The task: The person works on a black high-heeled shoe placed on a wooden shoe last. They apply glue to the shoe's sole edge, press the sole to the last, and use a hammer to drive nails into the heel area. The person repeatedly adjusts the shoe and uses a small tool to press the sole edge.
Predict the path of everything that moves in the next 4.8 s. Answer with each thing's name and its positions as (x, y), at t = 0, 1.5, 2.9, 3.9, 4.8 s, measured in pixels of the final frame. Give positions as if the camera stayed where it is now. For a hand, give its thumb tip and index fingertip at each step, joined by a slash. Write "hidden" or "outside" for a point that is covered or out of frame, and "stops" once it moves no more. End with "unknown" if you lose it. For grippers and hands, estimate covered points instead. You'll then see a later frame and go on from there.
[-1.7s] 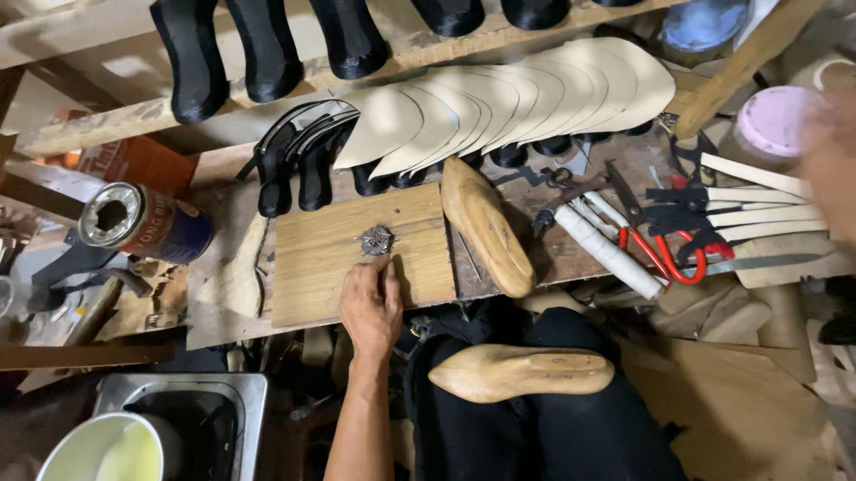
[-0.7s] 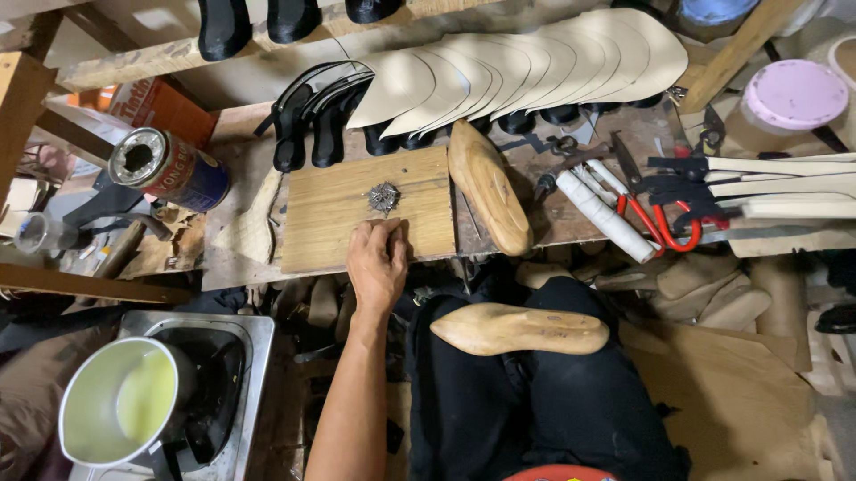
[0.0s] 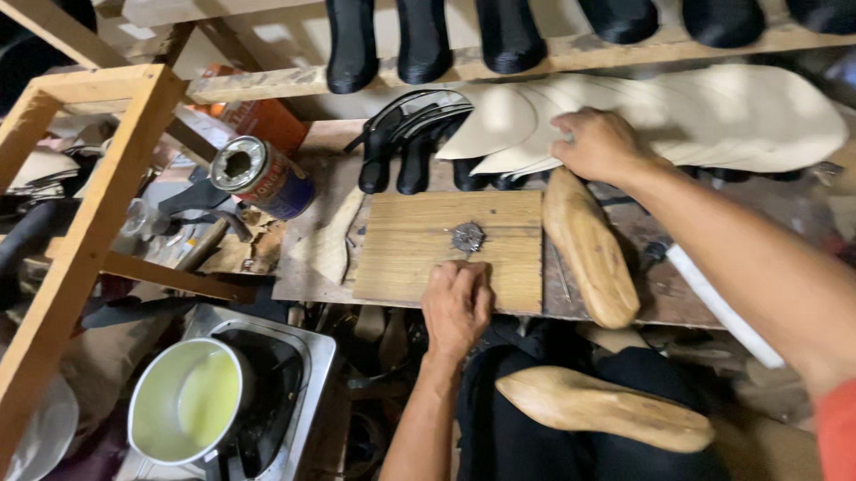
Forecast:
wooden shoe last with black sole: (602, 408) (607, 419) outside outside outside
black shoe upper with rhinestone strap: (492, 123) outside (649, 405) (637, 399) (583, 436)
left hand: (482, 283)/(483, 266) (531, 410)/(502, 391) (630, 403)/(626, 402) (605, 413)/(606, 411) outside/(558, 460)
right hand: (529, 138)/(536, 107) outside/(839, 305) (698, 437)/(687, 412) (696, 465)/(704, 468) outside

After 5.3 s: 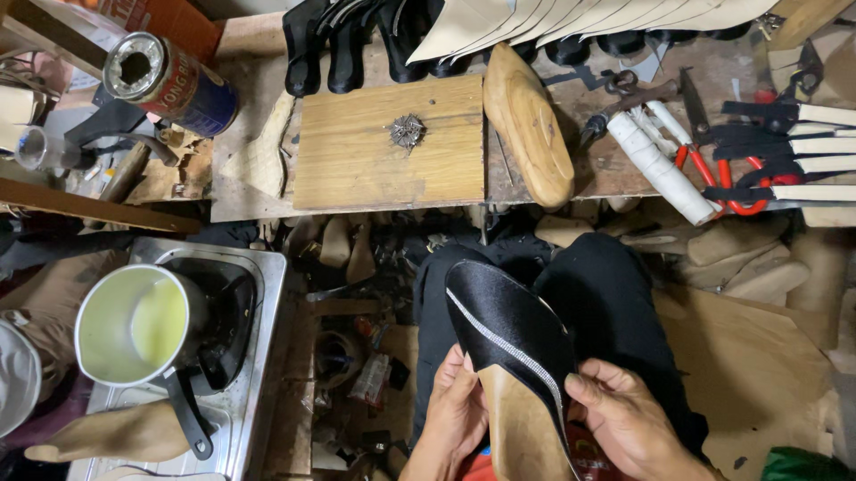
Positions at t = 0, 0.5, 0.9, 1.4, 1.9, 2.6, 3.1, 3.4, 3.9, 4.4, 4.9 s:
wooden shoe last with black sole: (519, 408) (505, 415) (494, 422) (472, 412) (471, 415) (464, 430) (464, 442) (460, 444) (459, 443) (461, 437) (513, 325)
black shoe upper with rhinestone strap: (512, 325) (506, 342) (499, 359) (478, 412) (476, 415) (477, 415) (474, 410) (470, 412) (471, 420) (474, 423) (562, 313)
left hand: (471, 357)/(483, 350) (470, 365)/(480, 363) (467, 372)/(472, 345) (465, 380)/(502, 370) (459, 392)/(501, 383) (465, 384)/(483, 376) (481, 399)/(488, 387) (487, 408)/(488, 392) (485, 399)/(489, 392) (466, 372)/(472, 375) (528, 323)/(523, 303)
right hand: (576, 378)/(570, 379) (572, 389)/(569, 384) (562, 402)/(562, 393) (534, 449)/(548, 438) (530, 453)/(540, 442) (531, 451)/(538, 444) (532, 435)/(526, 435) (528, 444)/(527, 444) (524, 451)/(530, 447) (536, 439)/(500, 385) (563, 322)/(560, 288)

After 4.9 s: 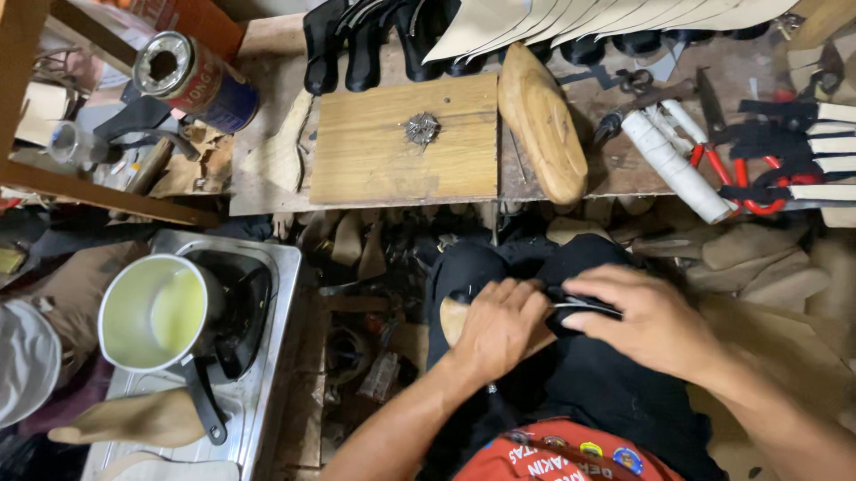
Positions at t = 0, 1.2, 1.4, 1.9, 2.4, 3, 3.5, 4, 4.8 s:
wooden shoe last with black sole: (528, 321) (533, 331) (534, 333) (531, 344) (530, 345) (535, 346) (532, 352) (528, 352) (533, 299)
black shoe upper with rhinestone strap: (578, 310) (555, 315) (551, 318) (554, 325) (554, 327) (560, 328) (564, 342) (558, 341) (578, 297)
left hand: (544, 319)/(539, 300) (539, 355)/(530, 340) (537, 363)/(531, 345) (528, 372)/(521, 354) (527, 382)/(526, 363) (534, 388)/(535, 357) (533, 396)/(537, 367) (518, 396)/(526, 367) (513, 333)/(524, 299)
right hand: (579, 318)/(576, 284) (559, 361)/(558, 336) (561, 364)/(554, 346) (564, 367)/(556, 357) (557, 362)/(558, 354) (557, 360)/(557, 354) (560, 364)/(569, 316) (549, 372)/(552, 319) (656, 185)/(679, 153)

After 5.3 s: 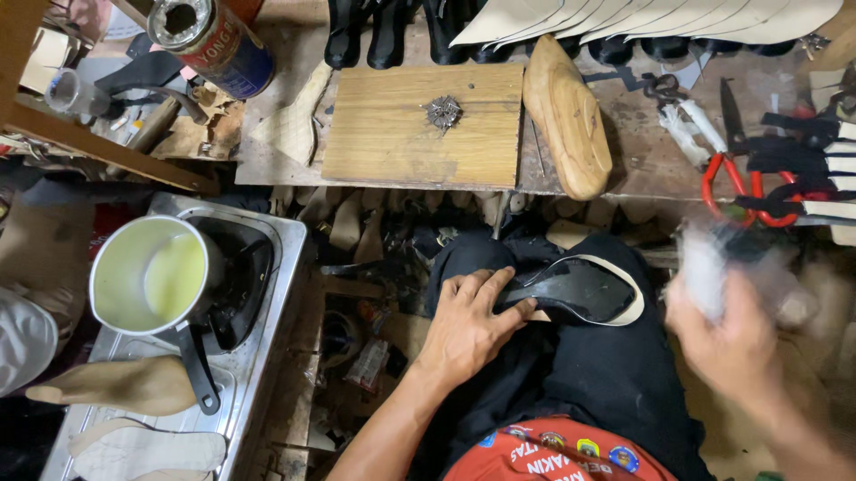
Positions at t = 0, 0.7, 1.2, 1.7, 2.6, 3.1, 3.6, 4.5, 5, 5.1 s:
wooden shoe last with black sole: (542, 291) (542, 295) (522, 327) (568, 339) (561, 348) (571, 339) (554, 330) (574, 332) (602, 348) (606, 356)
black shoe upper with rhinestone strap: (595, 291) (595, 292) (603, 324) (575, 308) (565, 324) (576, 315) (557, 305) (578, 312) (610, 332) (615, 339)
hammer with white wrapped handle: (704, 274) (601, 350) (687, 172) (673, 141) (693, 150) stops
pincers with white handles: (686, 123) (686, 123) (686, 123) (686, 123) (686, 123) (681, 103) (683, 103) (816, 37) (691, 344) (685, 367)
left hand: (523, 327)/(531, 302) (520, 330)/(514, 310) (601, 355)/(604, 297) (558, 328)/(556, 279) (564, 328)/(563, 305) (573, 322)/(573, 302) (553, 313)/(557, 287) (575, 307)/(579, 282) (607, 331)/(603, 288) (614, 341)/(611, 297)
right hand: (677, 299)/(705, 271) (605, 381)/(606, 349) (686, 201)/(690, 160) (668, 171)/(667, 135) (585, 290)/(576, 290) (661, 126)/(667, 113) (654, 123)/(688, 103) (791, 78)/(805, 24) (697, 373)/(684, 363) (686, 391)/(672, 383)

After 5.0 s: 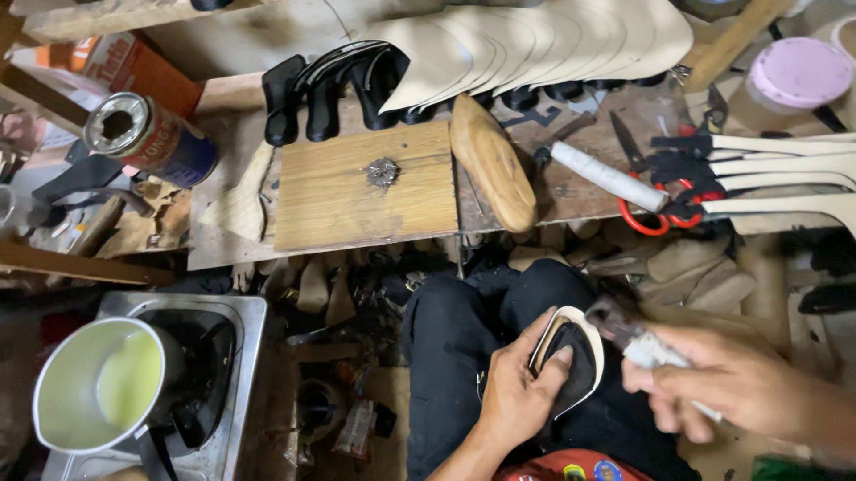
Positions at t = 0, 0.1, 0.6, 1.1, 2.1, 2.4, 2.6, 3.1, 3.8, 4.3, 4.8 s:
wooden shoe last with black sole: (564, 371) (569, 378) (571, 400) (564, 390) (570, 392) (567, 402) (544, 403) (541, 404) (538, 385) (534, 380) (515, 343)
black shoe upper with rhinestone strap: (568, 354) (574, 361) (598, 387) (585, 378) (578, 379) (572, 388) (548, 389) (547, 389) (540, 368) (537, 359) (500, 311)
pincers with white handles: (645, 350) (645, 374) (664, 386) (649, 375) (621, 392) (617, 392) (594, 398) (596, 397) (623, 387) (571, 382) (632, 467)
left hand: (565, 354)/(554, 313) (573, 363)/(563, 320) (599, 397)/(592, 351) (588, 378)/(579, 336) (577, 374)/(569, 331) (571, 376)/(561, 344) (554, 341)/(539, 352) (546, 347)/(537, 337) (531, 360)/(529, 319) (527, 359)/(518, 314) (477, 295)/(484, 275)
right hand: (655, 377)/(644, 370) (650, 398)/(637, 391) (681, 394)/(663, 393) (653, 392)/(664, 396) (611, 401)/(626, 409) (605, 400)/(642, 428) (581, 402)/(612, 422) (588, 400)/(588, 406) (613, 384)/(615, 381) (577, 396)/(587, 397) (605, 368)/(581, 355)

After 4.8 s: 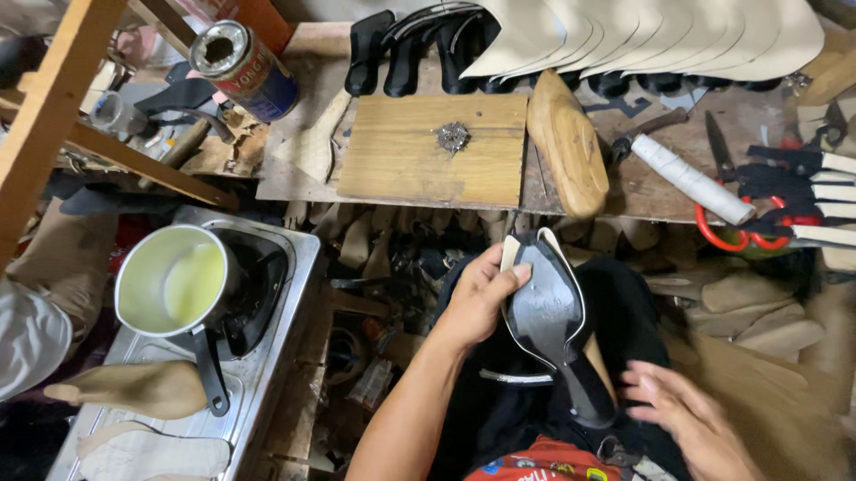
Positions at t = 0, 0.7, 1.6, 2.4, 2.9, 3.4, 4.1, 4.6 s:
wooden shoe last with black sole: (555, 327) (564, 387) (582, 400) (578, 421) (568, 297) (554, 305) (531, 312) (525, 310)
black shoe upper with rhinestone strap: (546, 294) (558, 333) (583, 347) (576, 366) (618, 295) (609, 303) (591, 307) (584, 303)
pincers with white handles: (642, 465) (642, 465) (642, 465) (642, 465) (642, 472) (655, 365) (640, 312) (639, 302)
left hand: (526, 273)/(536, 256) (522, 337)/(530, 329) (539, 342)/(558, 338) (514, 358)/(618, 390) (593, 352)/(571, 289) (578, 339)/(591, 300) (578, 333)/(585, 319) (574, 332)/(579, 320)
right hand: (641, 374)/(617, 358) (636, 385)/(626, 362) (635, 360)/(631, 347) (616, 364)/(614, 352) (624, 462)/(627, 430) (653, 388)/(643, 366) (646, 321)/(639, 329) (636, 314)/(647, 324)

